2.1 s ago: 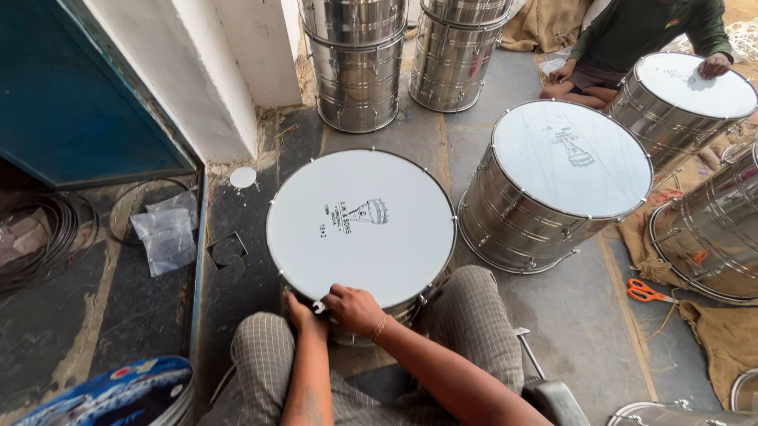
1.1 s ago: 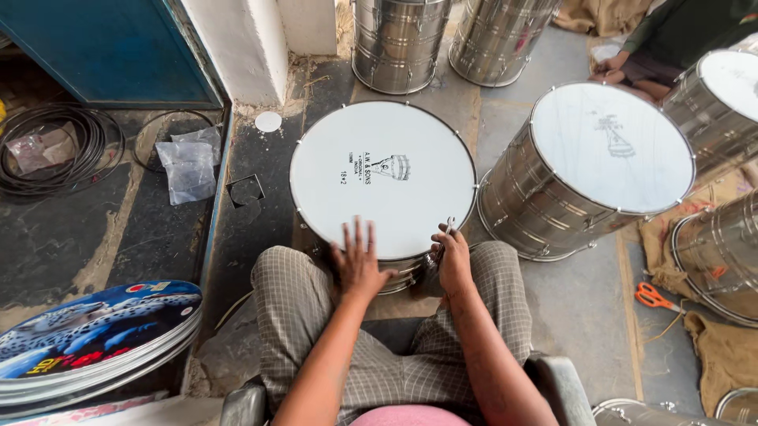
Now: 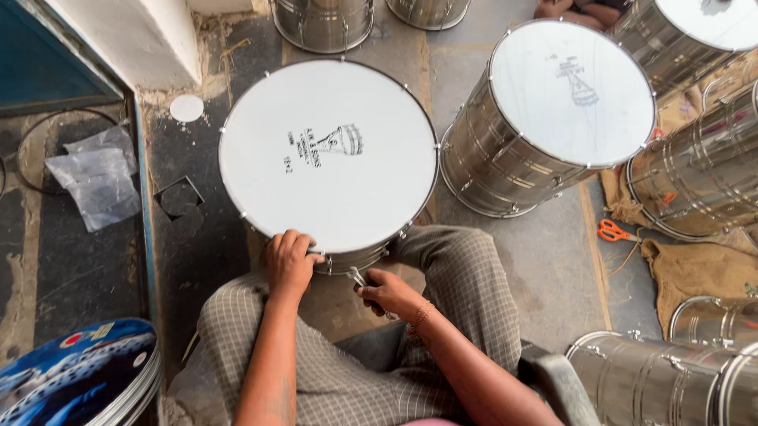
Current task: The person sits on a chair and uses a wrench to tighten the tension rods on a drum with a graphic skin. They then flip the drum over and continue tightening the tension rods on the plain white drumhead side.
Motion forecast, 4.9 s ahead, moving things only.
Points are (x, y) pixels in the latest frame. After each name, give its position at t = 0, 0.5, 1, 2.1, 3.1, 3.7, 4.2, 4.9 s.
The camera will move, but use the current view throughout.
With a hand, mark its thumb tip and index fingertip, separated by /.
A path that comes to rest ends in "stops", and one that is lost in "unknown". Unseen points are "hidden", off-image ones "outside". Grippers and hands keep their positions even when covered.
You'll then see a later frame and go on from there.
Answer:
steel drum with white printed drumhead: (328, 162) (321, 162) (337, 168) (332, 159) (335, 156) (330, 152) stops
steel open-ended wrench: (365, 288) (401, 101) (376, 64) (384, 141) (341, 279) (336, 280) (339, 270) (329, 272)
small metal holding tool: (315, 251) hidden hidden hidden (326, 241) stops
left hand: (322, 257)/(312, 244) (290, 249)/(286, 254) (299, 258)/(299, 264) (303, 244)/(283, 244) (341, 247)/(331, 240) stops
right hand: (360, 288)/(363, 292) (393, 111)/(402, 114) (374, 68)/(380, 70) (385, 140)/(379, 145) (342, 287)/(333, 283) (330, 283)/(332, 280) (333, 268)/(333, 270) (317, 279)/(318, 275)

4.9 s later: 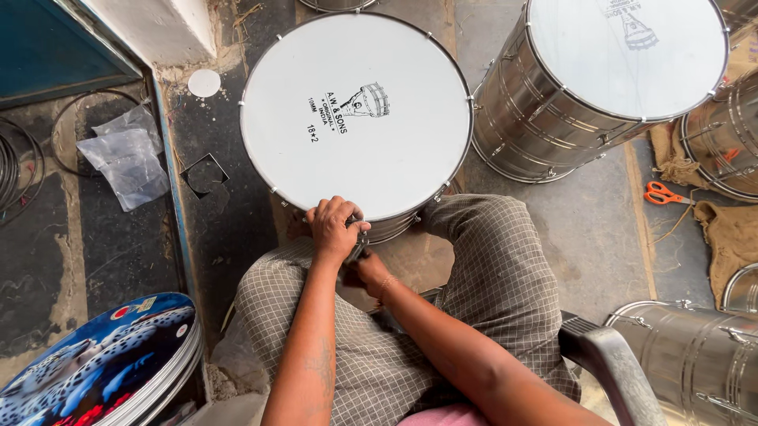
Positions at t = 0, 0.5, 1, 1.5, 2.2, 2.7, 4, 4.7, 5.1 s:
steel open-ended wrench: (356, 253) (359, 246) (378, 239) (376, 258) (358, 247) (403, 243) (370, 259) (382, 236) (361, 253)
left hand: (371, 224)/(358, 218) (369, 225)/(357, 220) (371, 226)/(358, 220) (367, 224)/(355, 218) (369, 225)/(359, 219) (353, 222)/(315, 202) (376, 226)/(362, 215) stops
right hand: (345, 260)/(346, 256) (341, 243)/(341, 241) (376, 241)/(381, 244) (376, 264)/(373, 267) (350, 253)/(351, 247) (410, 257)/(415, 259) (368, 265)/(366, 264) (392, 246)/(392, 238) (353, 262)/(349, 264)

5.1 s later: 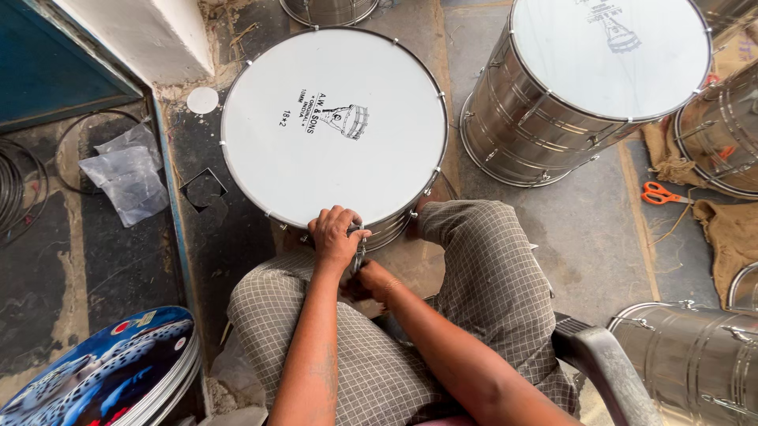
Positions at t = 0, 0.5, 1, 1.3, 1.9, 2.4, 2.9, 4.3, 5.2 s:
steel drum with white printed drumhead: (334, 134) (334, 134) (332, 132) (332, 129) (331, 131) (334, 130) (333, 131) (331, 125) (355, 126)
steel open-ended wrench: (358, 259) (378, 243) (359, 251) (366, 249) (360, 251) (362, 247) (385, 237) (360, 249) (363, 263)
left hand: (370, 233)/(357, 224) (370, 233)/(357, 224) (369, 231)/(356, 223) (369, 232)/(356, 223) (369, 231)/(357, 222) (370, 231)/(357, 223) (370, 231)/(357, 221) (370, 229)/(356, 221) (396, 228)/(375, 217)
right hand: (350, 268)/(346, 271) (382, 246)/(387, 244) (345, 258)/(343, 255) (359, 255)/(356, 257) (345, 253)/(339, 256) (344, 248)/(346, 247) (396, 243)/(400, 242) (345, 253)/(343, 253) (382, 272)/(376, 269)

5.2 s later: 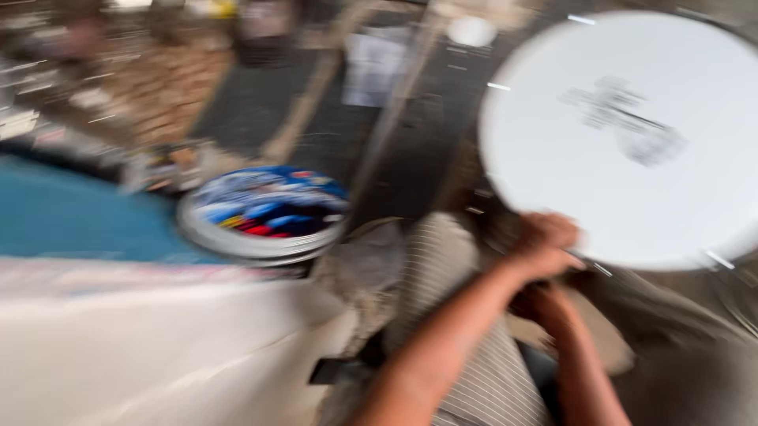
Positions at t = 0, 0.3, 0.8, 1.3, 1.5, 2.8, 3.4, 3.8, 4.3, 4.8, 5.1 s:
steel drum with white printed drumhead: (628, 144) (605, 129) (607, 131) (604, 136) (606, 136) (620, 161) (579, 146) (591, 155) (626, 162) (605, 150) (612, 146)
steel open-ended wrench: (509, 271) (508, 276) (526, 275) (543, 275) (516, 274) (559, 282) (625, 267) (745, 227) (657, 260) (573, 291) (529, 299)
small metal holding tool: (547, 239) (547, 240) (551, 240) (551, 242) (554, 242) hidden hidden hidden hidden (545, 231) (565, 244)
left hand: (581, 269)/(569, 244) (558, 257)/(552, 237) (560, 257)/(556, 238) (563, 258)/(558, 239) (564, 260)/(561, 241) (577, 272)/(571, 251) (500, 210)/(482, 205) (512, 220)/(497, 212) (505, 170)/(495, 161) (560, 236)/(550, 221) (571, 258)/(571, 243)
right hand: (519, 292)/(514, 285) (498, 277)/(496, 270) (506, 252)/(500, 251) (530, 286)/(534, 283) (504, 271)/(501, 268) (540, 298)/(533, 295) (622, 264)/(633, 274) (718, 222)/(719, 228) (648, 266)/(638, 278) (567, 297)/(561, 292) (532, 292)/(528, 287)

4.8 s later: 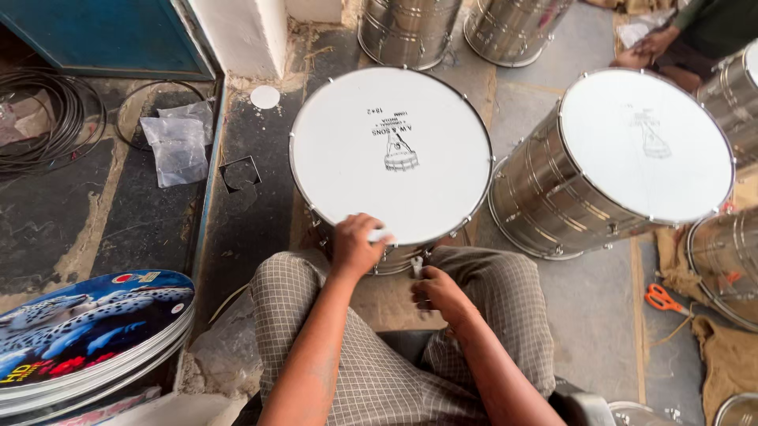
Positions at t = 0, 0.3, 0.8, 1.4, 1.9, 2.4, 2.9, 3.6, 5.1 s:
steel drum with white printed drumhead: (391, 162) (400, 158) (402, 159) (403, 148) (400, 150) (401, 147) (396, 149) (397, 159) (397, 164)
steel open-ended wrench: (418, 275) (393, 296) (391, 295) (387, 287) (385, 281) (383, 279) (381, 277) hidden hidden
small metal holding tool: (378, 235) (398, 240) (394, 242) (394, 240) (390, 239) (390, 241) (391, 241) (403, 237) hidden
left hand: (389, 235)/(378, 226) (406, 249)/(401, 238) (402, 251)/(398, 241) (403, 249)/(399, 238) (401, 249)/(396, 239) (399, 250)/(395, 239) (400, 250)/(395, 240) (412, 248)/(406, 236) (469, 284)/(470, 290)
right hand: (415, 281)/(412, 279) (392, 289)/(389, 287) (390, 289)/(388, 287) (370, 259)/(366, 261) (380, 289)/(380, 295) (369, 268)/(366, 266) (369, 278)/(366, 279) (412, 265)/(421, 266) (410, 272)/(409, 276)

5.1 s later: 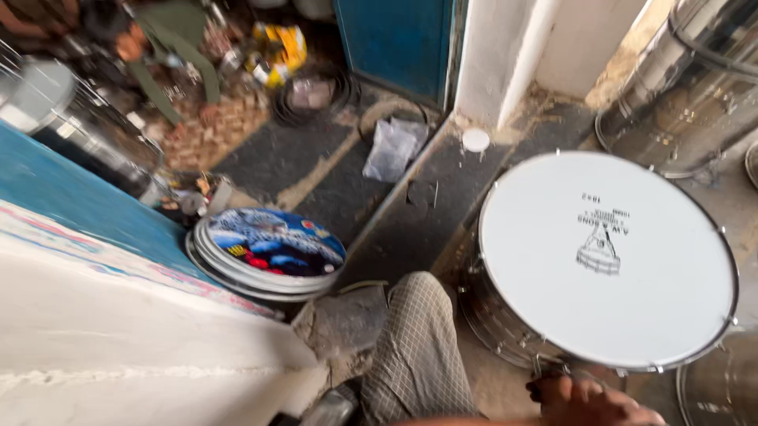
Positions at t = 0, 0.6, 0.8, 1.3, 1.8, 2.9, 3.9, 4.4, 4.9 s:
steel drum with white printed drumhead: (602, 263) (602, 263) (602, 263) (598, 239) (594, 236) (587, 236) stops
steel open-ended wrench: hidden (496, 358) (476, 348) (496, 348) (514, 348) (499, 363) (488, 352) (481, 350) (474, 347)
small metal holding tool: hidden outside (494, 386) (517, 318) stops
left hand: (591, 418)/(587, 425) outside/(511, 423) (494, 392)/(498, 377) (521, 328)/(523, 312) (523, 328)/(526, 311) stops
right hand: (517, 360)/(514, 363) (493, 367)/(487, 372) (470, 352)/(466, 353) (471, 314)/(473, 307) (513, 362)/(515, 363) (487, 366)/(488, 366) (481, 359)/(477, 359) (483, 345)/(483, 341) (469, 345)/(463, 342)

